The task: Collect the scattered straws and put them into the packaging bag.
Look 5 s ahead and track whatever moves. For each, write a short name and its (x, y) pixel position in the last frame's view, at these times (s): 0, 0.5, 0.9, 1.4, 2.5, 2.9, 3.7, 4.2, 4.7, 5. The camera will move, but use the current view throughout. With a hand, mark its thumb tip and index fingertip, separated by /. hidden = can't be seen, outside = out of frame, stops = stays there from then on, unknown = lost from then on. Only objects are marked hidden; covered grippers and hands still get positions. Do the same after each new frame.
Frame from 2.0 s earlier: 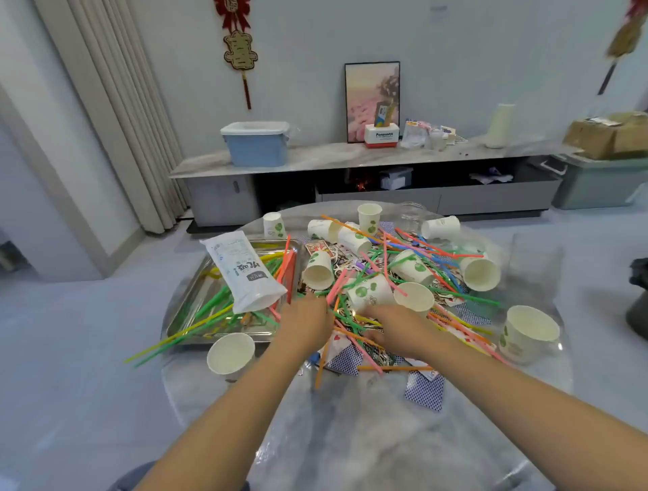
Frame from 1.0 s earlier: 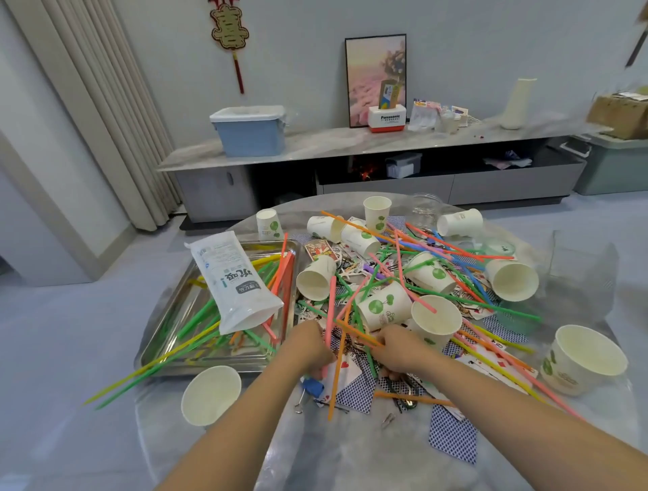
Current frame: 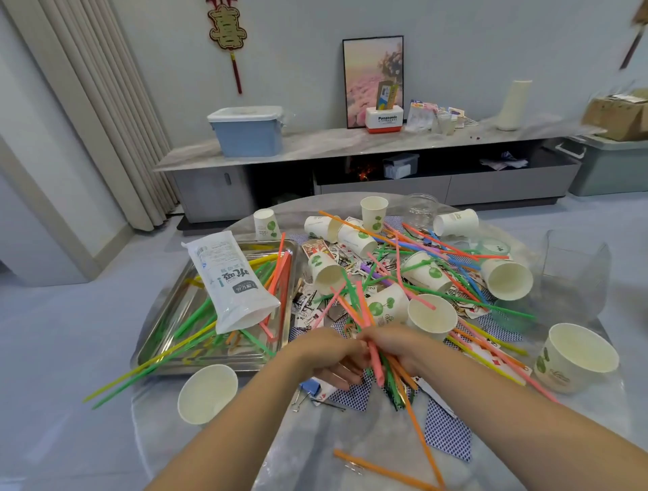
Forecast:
bundle of mostly pink and orange straws: (375, 344) (349, 325) (333, 257) (354, 291) (373, 348) (371, 354) (378, 336) (389, 320) (432, 407) (446, 445)
orange straw: (390, 473) (390, 473) (390, 473) (390, 473) (390, 473) (390, 473) (390, 473) (390, 473) (390, 473) outside
pink straw: hidden (301, 394) (328, 405) (328, 405) hidden hidden (329, 301) (357, 310) hidden hidden
left hand: (367, 344)/(363, 364) (344, 281)/(348, 285) (359, 243)/(365, 243) (384, 274)/(385, 281) (305, 333)/(309, 324) (289, 347)/(286, 315) (323, 303)/(320, 316) (346, 317)/(346, 324) outside/(379, 490) outside
right hand: (357, 341)/(362, 347) (331, 334)/(342, 339) (321, 305)/(340, 317) (346, 327)/(348, 326) (348, 347)/(351, 362) (343, 355)/(345, 370) (342, 327)/(346, 331) (355, 315)/(375, 338) (394, 420)/(410, 429) (412, 483)/(419, 474)

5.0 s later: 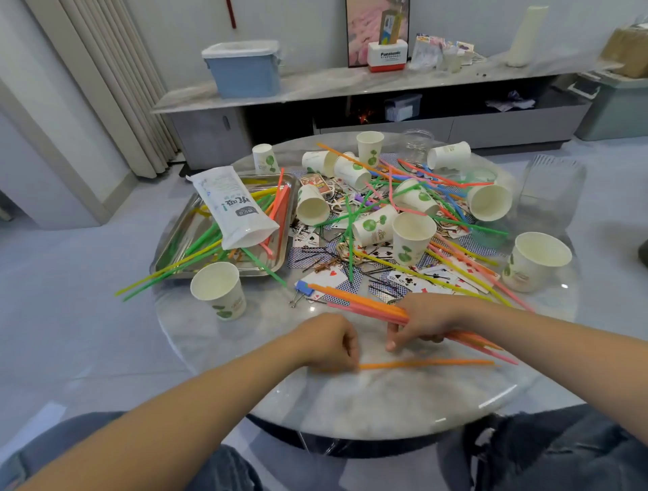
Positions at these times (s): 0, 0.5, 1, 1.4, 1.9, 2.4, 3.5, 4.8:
bundle of mostly pink and orange straws: (415, 321) (407, 287) (364, 258) (354, 262) (356, 265) (395, 256) (466, 224) (448, 235)
orange straw: (410, 363) (397, 307) hidden hidden hidden hidden hidden hidden
green straw: (261, 265) (261, 265) (261, 265) (261, 254) (317, 262) (348, 252) hidden hidden
left hand: (353, 362)/(353, 359) (335, 290)/(335, 292) (292, 267)/(284, 252) (291, 272)/(287, 274) (325, 264)/(332, 259) (324, 234)/(328, 240) (397, 217)/(395, 210) (386, 205)/(386, 206)
right hand: (385, 348)/(392, 343) (378, 308)/(392, 310) (335, 254)/(347, 264) (324, 257)/(324, 270) (329, 260)/(333, 264) (365, 267)/(377, 258) (430, 214)/(436, 226) (427, 246)/(434, 252)

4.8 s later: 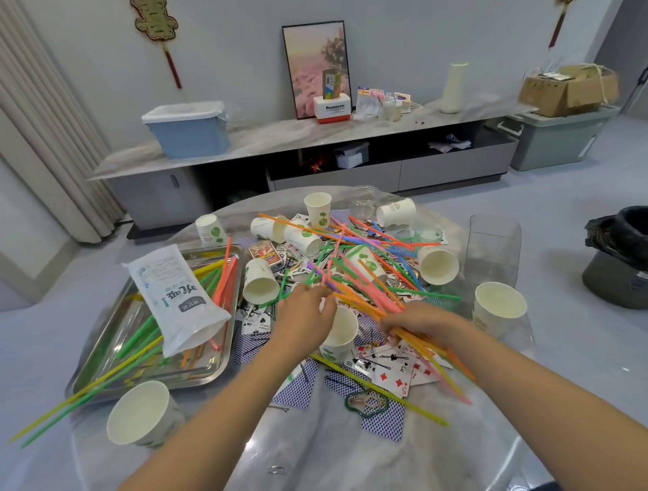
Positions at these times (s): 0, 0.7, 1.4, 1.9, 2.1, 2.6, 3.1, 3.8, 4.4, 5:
bundle of mostly pink and orange straws: (400, 316) (384, 334) (354, 309) (252, 319) (253, 328) (256, 353) (260, 346) (260, 354) (292, 349) (295, 351)
left hand: (331, 292)/(334, 289) (329, 340)/(339, 323) (325, 303)/(326, 300) (275, 276)/(266, 275) (281, 290)/(275, 293) (273, 291)/(258, 291) (274, 291)/(267, 296) (265, 276)/(247, 314) (214, 272)/(237, 282) (197, 341)/(187, 302)
right hand: (380, 329)/(387, 337) (362, 329)/(354, 324) (330, 310)/(338, 318) (233, 362)/(247, 363) (222, 374)/(229, 353) (235, 365)/(239, 344) (236, 359)/(240, 351) (243, 357)/(246, 365) (252, 350)/(267, 347) (251, 340)/(268, 341)

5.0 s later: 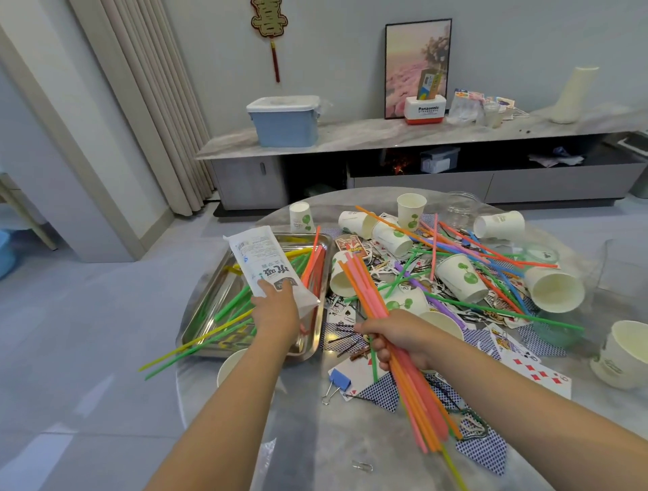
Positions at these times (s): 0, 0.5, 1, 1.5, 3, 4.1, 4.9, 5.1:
white plastic packaging bag: (268, 266) (293, 259) (353, 274) (376, 288) (378, 286) (353, 284) (341, 287) (340, 292)
bundle of mostly pink and orange straws: (397, 349) (398, 326) (432, 290) (470, 274) (534, 217) (430, 260) hidden hidden
left hand: (290, 319)/(284, 280) (305, 282)/(297, 273) (390, 303)/(365, 257) (411, 329)/(406, 224) (438, 306)/(425, 241) (415, 286)/(390, 233) (374, 310)/(379, 252) (372, 317)/(377, 256)
right hand: (352, 329)/(371, 334) (362, 298)/(370, 311) (402, 270)/(416, 280) (423, 263)/(444, 267) (501, 188)/(483, 220) (468, 224)/(443, 206) (424, 362)/(440, 376) (418, 397)/(440, 395)

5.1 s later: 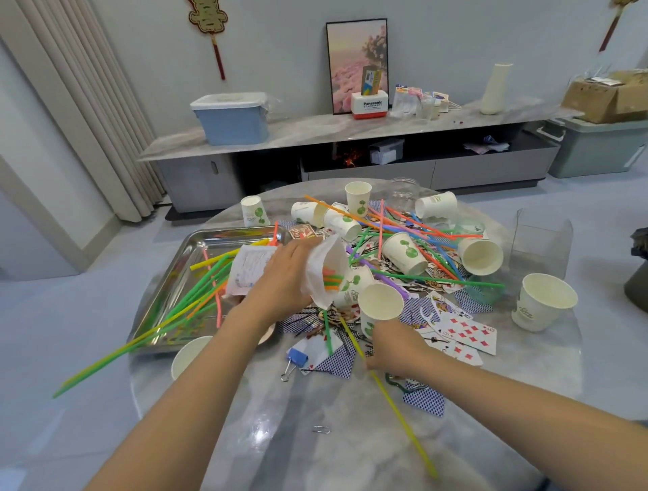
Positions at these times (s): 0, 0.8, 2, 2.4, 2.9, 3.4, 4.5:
white plastic packaging bag: (287, 271) (241, 247) (241, 258) (254, 238) (257, 236) (260, 242) (263, 241)
yellow straw: (385, 393) (311, 317) hidden hidden hidden hidden hidden
bundle of mostly green straws: hidden hidden (374, 282) (357, 245) (352, 238) (357, 201) (355, 218)
left hand: (319, 292)/(319, 235) (256, 264)/(271, 215) (271, 271)/(279, 221) (278, 250)/(284, 204) (288, 245)/(285, 204) (286, 258)/(293, 211) (296, 252)/(300, 209)
right hand: (366, 360)/(384, 354) (316, 296)/(320, 301) (356, 253)/(355, 267) (362, 251)/(350, 249) (347, 248)/(349, 244) (348, 199)/(359, 205) (351, 224)/(351, 209)

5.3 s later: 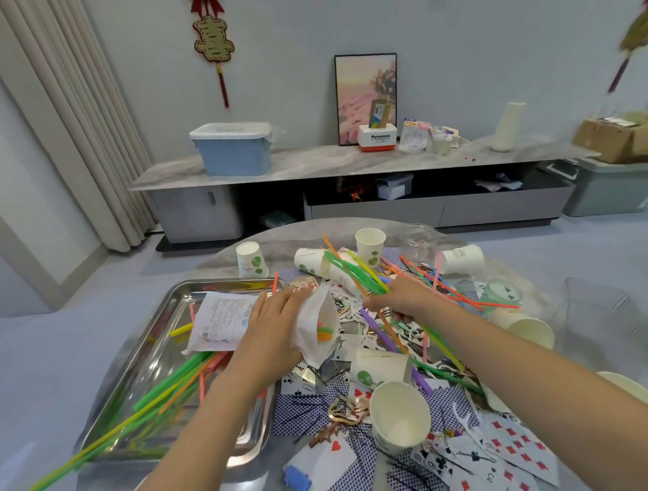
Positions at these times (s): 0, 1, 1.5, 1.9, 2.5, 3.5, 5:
bundle of mostly green straws: (390, 296) (425, 297) (412, 270) (434, 262) (434, 272) (435, 340) (419, 284)
left hand: (306, 340)/(311, 281) (310, 340)/(315, 283) (316, 337)/(313, 277) (319, 337)/(316, 277) (318, 339)/(315, 278) (322, 343)/(320, 285) (315, 343)/(313, 280)
right hand: (365, 302)/(380, 310) (430, 319)/(428, 320) (395, 265)/(397, 277) (413, 242)/(417, 273) (420, 251)/(414, 267) (439, 367)/(444, 354) (406, 280)/(408, 286)

